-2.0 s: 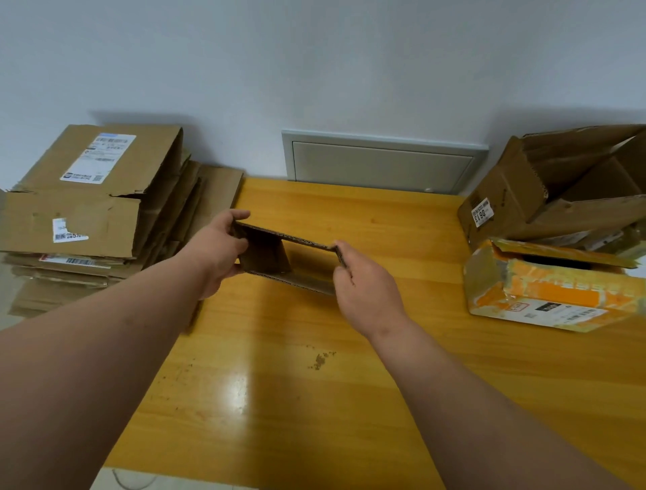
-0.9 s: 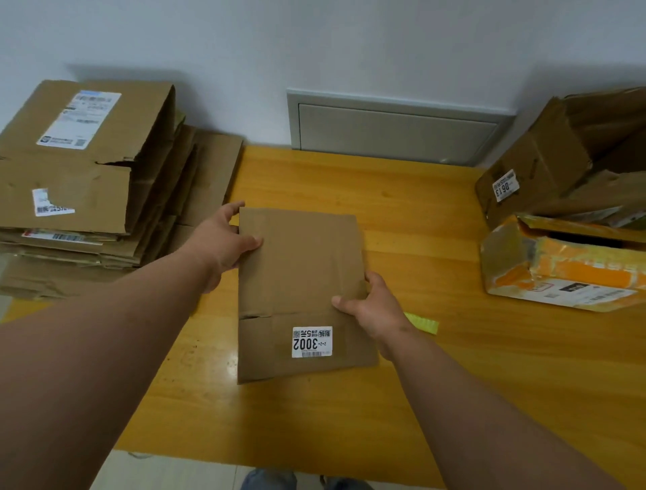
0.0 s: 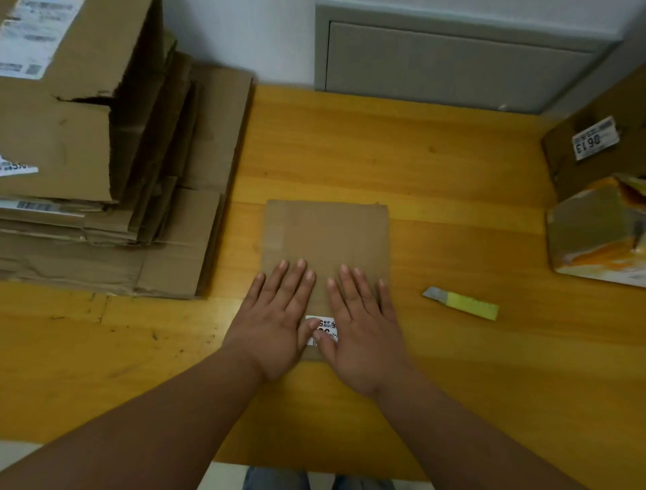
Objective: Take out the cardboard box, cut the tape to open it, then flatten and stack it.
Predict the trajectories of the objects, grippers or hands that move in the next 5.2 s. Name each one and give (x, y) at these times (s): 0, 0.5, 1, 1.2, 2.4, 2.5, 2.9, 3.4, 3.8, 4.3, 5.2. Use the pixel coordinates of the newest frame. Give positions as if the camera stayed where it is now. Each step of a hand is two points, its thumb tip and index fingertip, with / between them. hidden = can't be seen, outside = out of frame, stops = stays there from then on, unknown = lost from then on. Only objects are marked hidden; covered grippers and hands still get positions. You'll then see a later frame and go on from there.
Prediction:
small brown cardboard box with 3002 label: (325, 271) (320, 272) (332, 269) (331, 266) (319, 288) (322, 291) (331, 317) (234, 243) outside outside outside
left hand: (314, 315)/(308, 271) (315, 288)/(309, 244) (323, 249)/(317, 213) (325, 226)/(315, 189) (306, 313)/(279, 263) (307, 315)/(276, 263) (303, 334)/(253, 263) (207, 262)/(103, 163) outside outside (51, 188)/(64, 132)
right hand: (315, 325)/(330, 278) (327, 290)/(335, 251) (330, 239)/(336, 201) (330, 239)/(335, 204) (328, 317)/(371, 276) (330, 321)/(377, 280) (337, 334)/(397, 287) (291, 256)/(357, 199) outside/(61, 56) outside/(34, 18) (70, 176)/(98, 135)

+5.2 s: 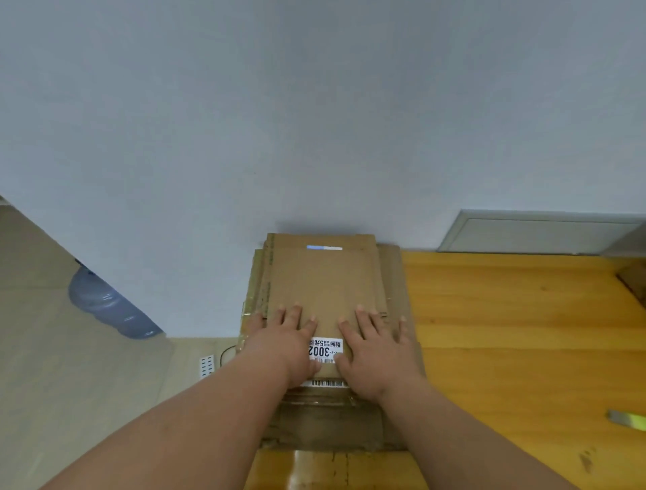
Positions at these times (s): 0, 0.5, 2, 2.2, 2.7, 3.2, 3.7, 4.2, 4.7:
small brown cardboard box with 3002 label: (323, 301) (326, 280) hidden hidden hidden (302, 274) stops
orange taped cardboard box: outside outside outside outside outside outside (571, 399) (535, 372) (513, 348)
left hand: (320, 358)/(314, 310) (346, 297)/(343, 286) outside outside outside outside outside/(609, 316) (641, 443)/(645, 343) (594, 395)/(593, 304)
right hand: (337, 347)/(341, 311) (393, 335)/(387, 312) outside outside outside outside outside (636, 350)/(629, 375) (636, 349)/(623, 356)

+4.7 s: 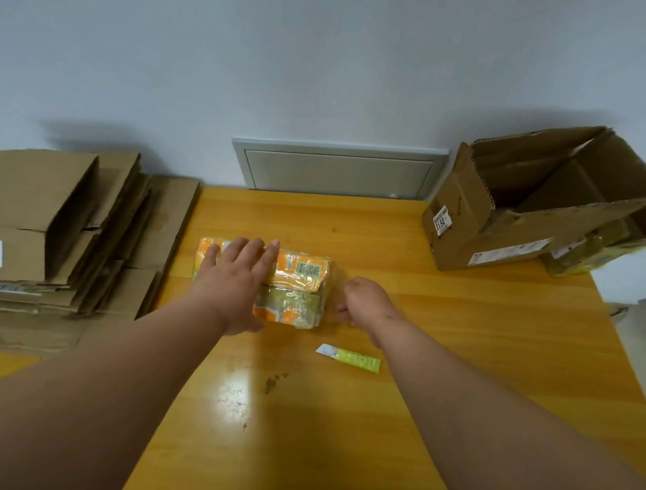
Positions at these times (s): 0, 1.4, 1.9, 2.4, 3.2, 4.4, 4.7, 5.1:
orange taped cardboard box: (264, 283) (269, 262) (269, 263) (269, 262) (277, 276) (270, 270) stops
yellow utility knife: (349, 358) (345, 269) (342, 265) (336, 300) (354, 269) hidden hidden hidden
left hand: (268, 323)/(275, 234) (286, 298)/(296, 222) (284, 299)/(296, 221) (284, 297)/(298, 222) (292, 314)/(284, 225) (226, 309)/(209, 243) stops
right hand: (344, 285)/(338, 293) (349, 270)/(344, 260) (346, 270)/(340, 261) (333, 298)/(328, 293) (351, 269)/(348, 257) (227, 271)/(209, 271) (225, 270)/(211, 266) (259, 265)/(242, 266)

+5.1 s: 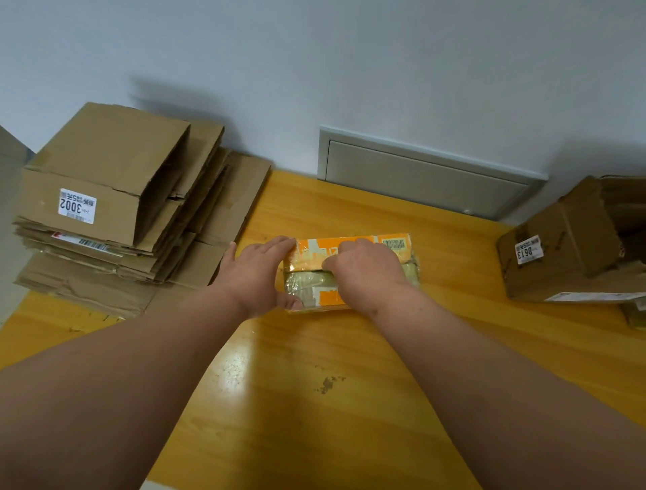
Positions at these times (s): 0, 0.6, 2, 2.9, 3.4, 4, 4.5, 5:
orange taped cardboard box: (350, 272) (354, 271) (346, 269) (358, 264) (338, 278) (335, 280) stops
yellow utility knife: hidden hidden (403, 276) (456, 302) (439, 300) (420, 293) (416, 328) (432, 342)
left hand: (302, 303)/(293, 233) (320, 302)/(302, 232) (328, 287)/(300, 233) (332, 312)/(407, 265) (378, 327)/(378, 256) (376, 327)/(377, 256) (379, 331)/(378, 257) (344, 323)/(359, 268)
right hand: (344, 267)/(323, 263) (412, 272)/(401, 257) (390, 259)/(377, 257) (445, 295)/(436, 287) (425, 298)/(422, 286) (408, 291)/(401, 278) (402, 323)/(394, 315) (428, 344)/(429, 341)

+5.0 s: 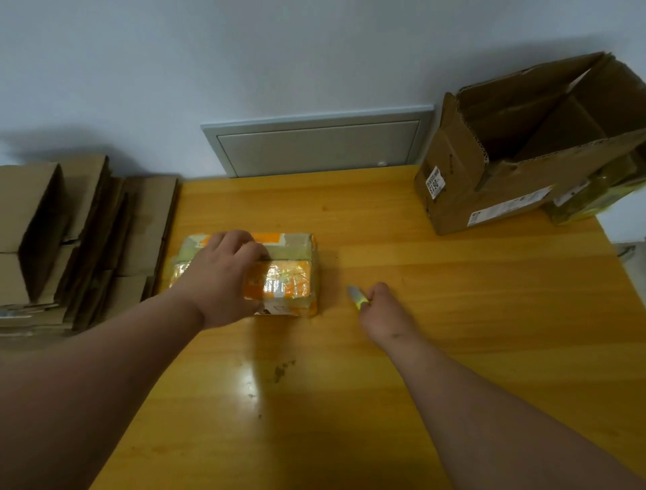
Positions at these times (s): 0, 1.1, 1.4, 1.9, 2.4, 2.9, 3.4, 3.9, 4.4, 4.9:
orange taped cardboard box: (247, 274) (241, 279) (240, 289) (244, 286) (248, 277) (232, 276) (236, 292) (226, 345) (193, 356) (201, 347)
yellow utility knife: (361, 300) (366, 314) stops
left hand: (263, 310)/(266, 252) (220, 324)/(230, 304) (239, 311)/(239, 301) (244, 327)/(213, 261) (238, 312)/(197, 243) (138, 258)/(114, 218) (152, 244)/(139, 209) (214, 354)/(219, 317) (222, 360)/(211, 291) (214, 382)/(218, 300)
right hand: (365, 303)/(367, 299) (270, 262)/(289, 233) (269, 265)/(291, 248) (266, 238)/(307, 202) (307, 248)/(318, 214) (298, 260)/(291, 238) (307, 263)/(304, 226) (278, 329)/(282, 350) (259, 359)/(265, 344) (274, 325)/(289, 301)

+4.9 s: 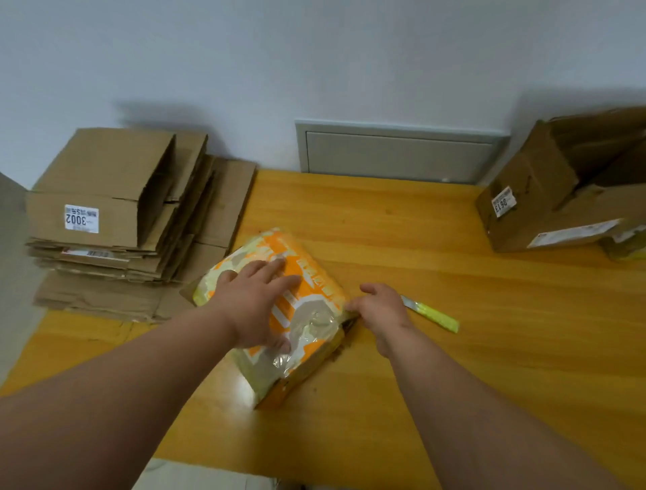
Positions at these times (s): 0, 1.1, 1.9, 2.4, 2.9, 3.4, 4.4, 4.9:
orange taped cardboard box: (278, 313) (310, 305) (307, 306) (318, 295) (321, 294) (314, 301) (313, 302) (305, 300)
left hand: (290, 345)/(299, 273) (314, 267)/(305, 272) (329, 259)/(326, 265) (349, 256)/(342, 258) (317, 300)/(309, 262) (310, 304)/(302, 272) (302, 289)/(296, 257) (287, 343)/(288, 302)
right hand: (344, 305)/(355, 287) (352, 346)/(328, 317) (336, 281)/(360, 248) (377, 250)/(372, 255) (335, 255)/(341, 224) (315, 310)/(328, 274) (315, 259)/(326, 233) (303, 311)/(317, 282)

